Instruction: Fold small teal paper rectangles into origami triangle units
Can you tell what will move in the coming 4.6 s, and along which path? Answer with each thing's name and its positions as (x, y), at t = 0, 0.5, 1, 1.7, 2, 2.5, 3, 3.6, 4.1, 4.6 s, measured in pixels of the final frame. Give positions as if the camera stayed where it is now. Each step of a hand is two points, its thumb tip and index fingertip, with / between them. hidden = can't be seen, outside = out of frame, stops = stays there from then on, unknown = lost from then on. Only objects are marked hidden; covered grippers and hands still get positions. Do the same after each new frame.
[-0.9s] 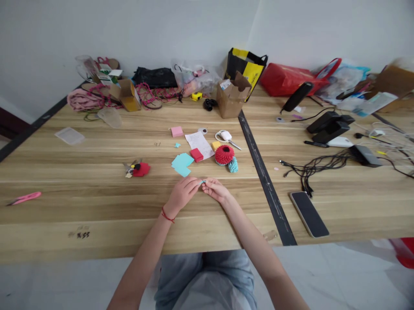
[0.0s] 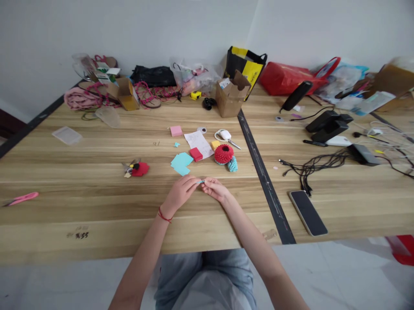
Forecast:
left hand: (198, 185)/(202, 183) (196, 185)/(202, 183) (196, 186)/(201, 183) (194, 178)/(197, 176) (193, 178)/(192, 184) (195, 178)/(193, 185) (197, 180)/(194, 187) (197, 181)/(195, 187) (199, 182)/(196, 188) (193, 175)/(195, 179)

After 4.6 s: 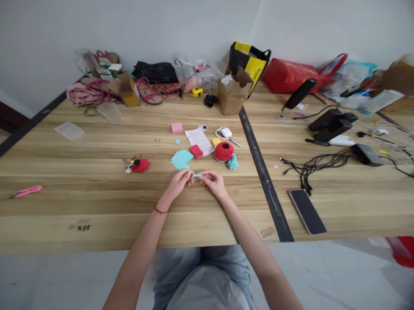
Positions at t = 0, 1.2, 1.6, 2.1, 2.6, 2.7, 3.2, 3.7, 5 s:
left hand: (192, 172)/(194, 176) (192, 172)/(194, 174) (191, 171)/(193, 174) (196, 176)/(195, 173) (184, 172)/(180, 164) (185, 172)/(181, 164) (188, 173)/(184, 164) (186, 172)/(187, 166) (185, 173)/(186, 174)
right hand: (199, 177)/(199, 174) (201, 179)/(200, 176) (199, 180)/(198, 176) (200, 178)/(199, 175) (202, 174)/(202, 171) (202, 174)/(203, 171) (206, 172)/(205, 170) stops

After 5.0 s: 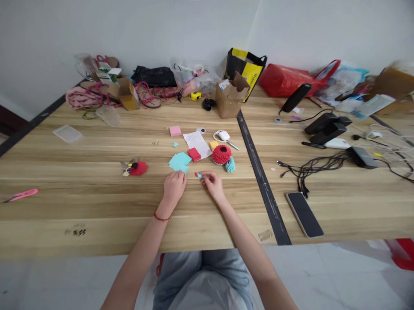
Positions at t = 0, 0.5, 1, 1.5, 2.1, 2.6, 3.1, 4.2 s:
small teal paper rectangle: (183, 171) (194, 179) (196, 182) (196, 182) (195, 182) (195, 182) (195, 183) (197, 186)
left hand: (184, 176)/(184, 177) (193, 179)/(194, 180) (194, 179)/(192, 178) (194, 179)/(191, 181) (194, 178)/(190, 181) (194, 179)/(191, 181) (194, 179)/(191, 181) (196, 182)/(192, 185)
right hand: (203, 176)/(201, 175) (196, 182)/(194, 176) (195, 183)/(195, 180) (195, 184)/(195, 182) (196, 183)/(194, 182) (196, 182)/(194, 182) (196, 181)/(194, 182) (198, 186)/(199, 187)

